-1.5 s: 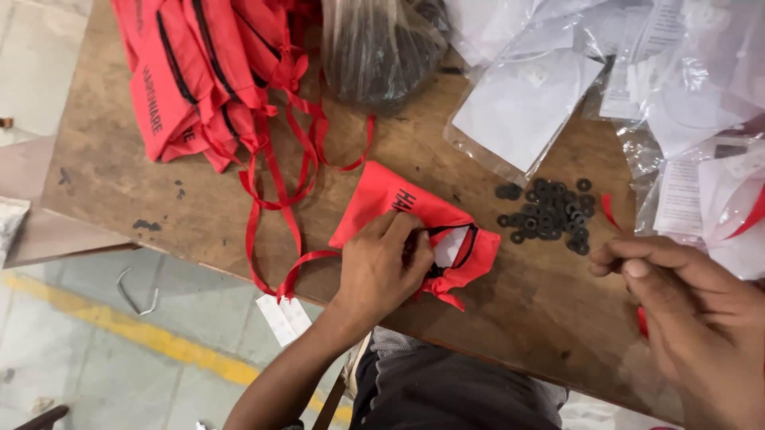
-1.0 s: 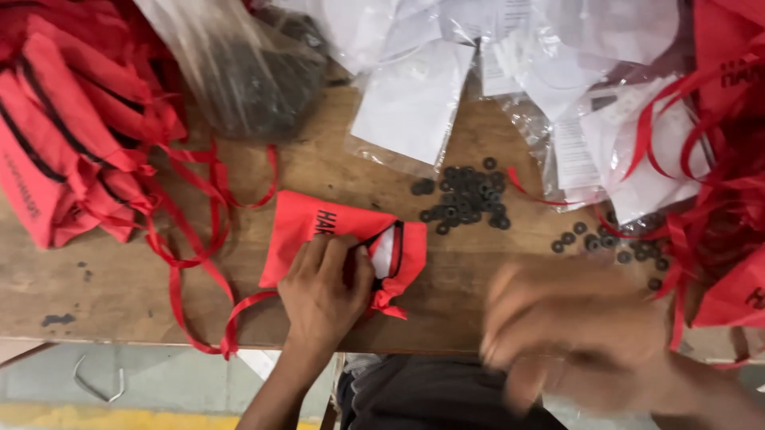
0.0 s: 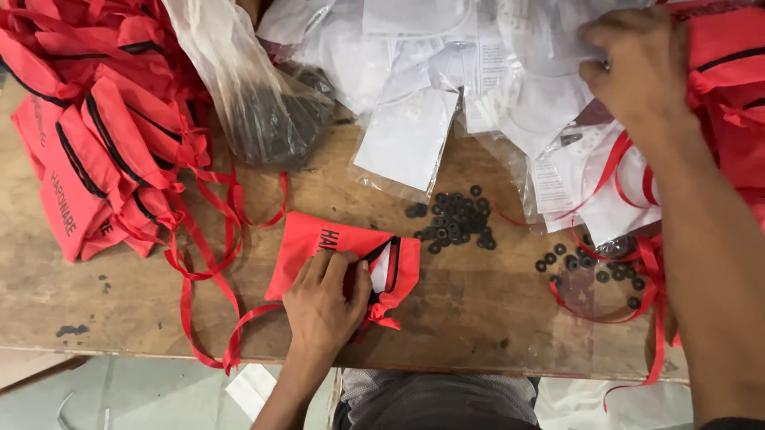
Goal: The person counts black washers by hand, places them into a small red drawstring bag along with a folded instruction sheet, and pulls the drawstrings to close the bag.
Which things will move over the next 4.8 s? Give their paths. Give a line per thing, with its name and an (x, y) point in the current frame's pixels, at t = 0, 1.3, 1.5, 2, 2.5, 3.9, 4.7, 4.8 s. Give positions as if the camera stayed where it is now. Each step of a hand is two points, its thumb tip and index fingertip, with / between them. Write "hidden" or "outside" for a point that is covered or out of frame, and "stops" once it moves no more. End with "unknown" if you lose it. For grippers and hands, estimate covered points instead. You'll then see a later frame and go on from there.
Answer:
printed instruction sheet in plastic sleeve: (562, 42) (520, 192) (458, 238) (438, 268) (491, 348) (495, 318) (407, 320) (408, 316)
plastic packet with paper and white parts: hidden (444, 276) (446, 302) hidden hidden hidden hidden hidden
left hand: (361, 263)/(353, 262) (409, 253)/(441, 237) (380, 248)/(448, 235) (428, 265)/(449, 248) (451, 335)/(468, 303) (428, 291)/(400, 261) (383, 274)/(375, 268) (383, 276)/(376, 268)
right hand: (590, 62)/(587, 39) (504, 268)/(507, 243) (490, 306)/(475, 278) (516, 278)/(526, 228) (532, 305)/(527, 305) (505, 294)/(503, 272) (400, 272)/(395, 259) (398, 266)/(390, 249)

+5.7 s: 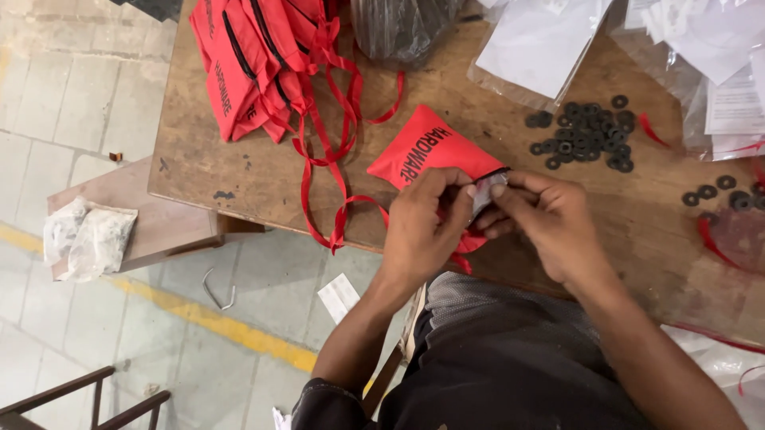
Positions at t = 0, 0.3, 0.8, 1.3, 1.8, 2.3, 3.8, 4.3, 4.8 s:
red HARDWARE zip pouch: (440, 161) (447, 156) (457, 166) (452, 170) (446, 162) (447, 168) outside outside outside
left hand: (473, 190)/(464, 182) (464, 183)/(457, 178) (471, 197)/(475, 161) (470, 247)/(478, 169) (469, 254)/(456, 218) (467, 264)/(455, 260) (538, 296)/(540, 292) (556, 316)/(563, 308) (571, 311)/(578, 301)
right hand: (498, 191)/(482, 187) (518, 208)/(513, 191) (506, 220)/(502, 206) (506, 233)/(502, 226) (488, 238)/(483, 218) (529, 199)/(529, 190) outside outside outside

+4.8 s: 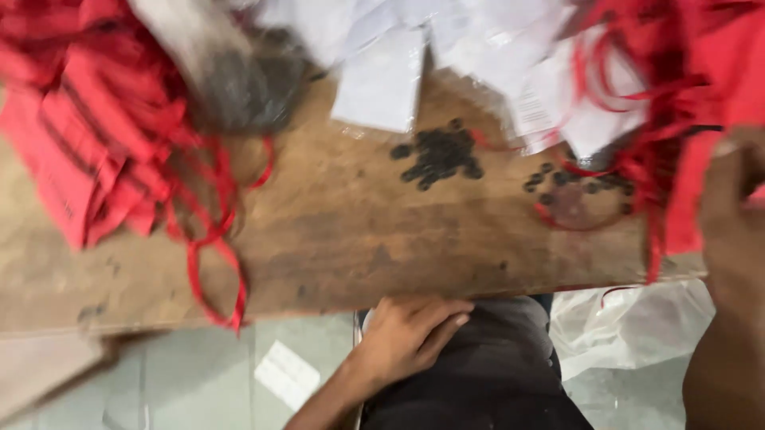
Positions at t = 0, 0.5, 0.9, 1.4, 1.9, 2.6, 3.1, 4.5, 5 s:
handful of black washers: hidden hidden hidden hidden (396, 207) (405, 209) (394, 208) (298, 235) (374, 221)
left hand: (465, 319)/(467, 308) (378, 277)/(377, 262) (358, 259)/(362, 236) (342, 237)/(355, 203) (350, 210)/(395, 185) (339, 210)/(396, 186) (336, 209)/(395, 184) (229, 262)/(271, 206) (310, 227)/(365, 192)
right hand: (719, 180)/(729, 164) (482, 208)/(478, 192) (439, 173)/(431, 157) (419, 162)/(418, 155) (414, 219)/(400, 197) (429, 211)/(417, 193) (428, 226)/(421, 211) (477, 296)/(472, 240) (459, 214)/(434, 193)

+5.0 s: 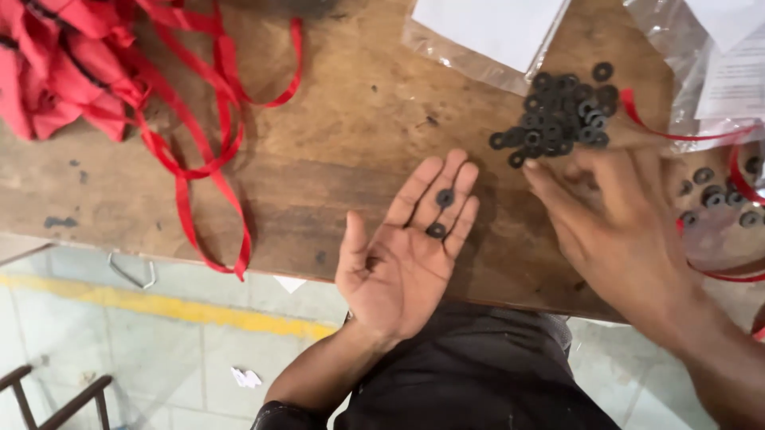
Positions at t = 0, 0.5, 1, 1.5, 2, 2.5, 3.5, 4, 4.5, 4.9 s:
left hand: (348, 208)/(433, 158) (353, 197)/(455, 158) (344, 193)/(447, 150) (342, 194)/(445, 148) (357, 187)/(459, 149) (359, 183)/(461, 149) (349, 186)/(453, 150) (351, 184)/(454, 145) (360, 182)/(462, 148) (356, 184)/(456, 147)
right hand: (552, 207)/(528, 172) (514, 194)/(516, 173) (549, 168)/(552, 151) (517, 154)/(518, 123) (463, 232)/(462, 197) (601, 171)/(596, 152) (657, 191)/(656, 188) (542, 159)/(541, 134) (491, 194)/(495, 174) (503, 187)/(512, 176)

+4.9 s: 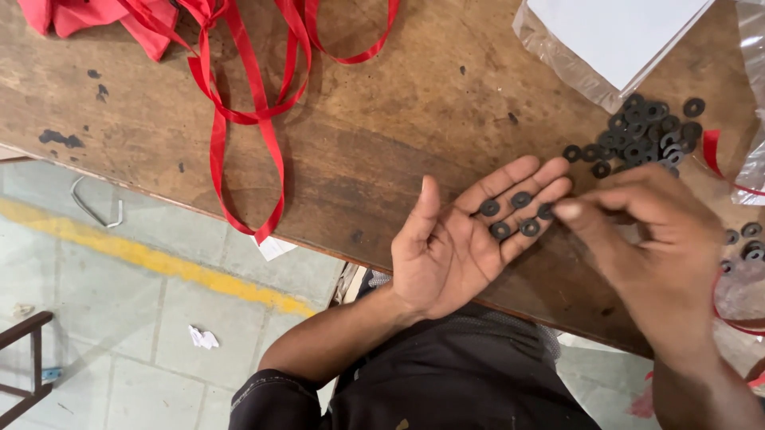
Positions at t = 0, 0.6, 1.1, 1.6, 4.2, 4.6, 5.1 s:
handful of black washers: (516, 215) (519, 214) (525, 220) (524, 212) hidden (567, 215) (552, 207)
left hand: (424, 172)/(533, 158) (423, 175)/(534, 158) (433, 176)/(539, 170) (425, 175)/(538, 164) (609, 245)/(632, 248) (530, 226)/(545, 212) outside
right hand: (566, 210)/(578, 201) (581, 172)/(584, 141) (553, 191)/(561, 169) (616, 213)/(617, 192) (614, 313)/(582, 289) (601, 185)/(552, 169) (601, 179)/(548, 162)

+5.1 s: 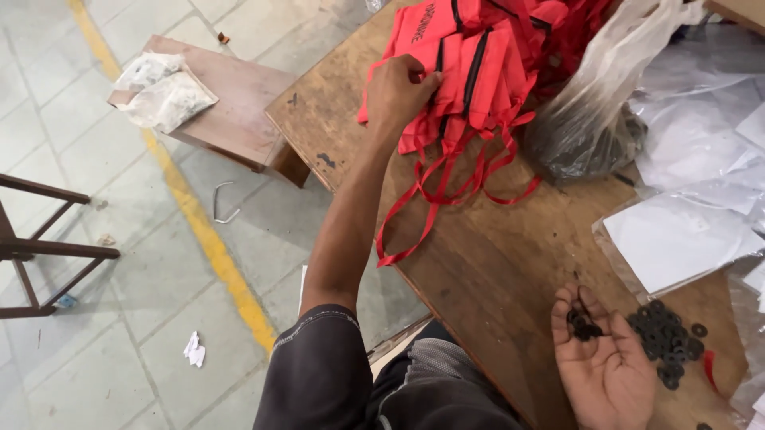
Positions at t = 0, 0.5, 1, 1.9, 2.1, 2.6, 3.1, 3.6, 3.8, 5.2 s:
red HARDWARE zip pouch: (421, 72) (397, 61) (552, 272) (570, 260) (573, 259) (560, 256) (556, 256) (548, 252) stops
handful of black washers: (582, 325) (584, 320) (667, 406) (568, 303) (574, 306) (560, 313) hidden hidden hidden hidden
folded white sheet in plastic sleeve: (678, 236) (678, 236) (678, 236) (678, 236) (678, 236) (678, 236) (678, 236) (678, 236) (678, 236) (640, 332)
left hand: (435, 76)/(418, 69) (392, 60)/(380, 62) (572, 304)/(559, 291) (542, 284)/(553, 269) (533, 281)/(546, 262) (529, 284)/(540, 266) (537, 302)/(550, 280) (539, 300)/(550, 281) (538, 292)/(546, 276) (579, 278)/(635, 300)
right hand: (621, 316)/(588, 294) (623, 315)/(589, 292) (733, 411)/(667, 369) (682, 295)/(564, 252) (698, 291)/(557, 239) (671, 294)/(555, 251) (664, 283)/(559, 236) (640, 290)/(543, 252) (646, 330)/(591, 278) (714, 365)/(719, 330)

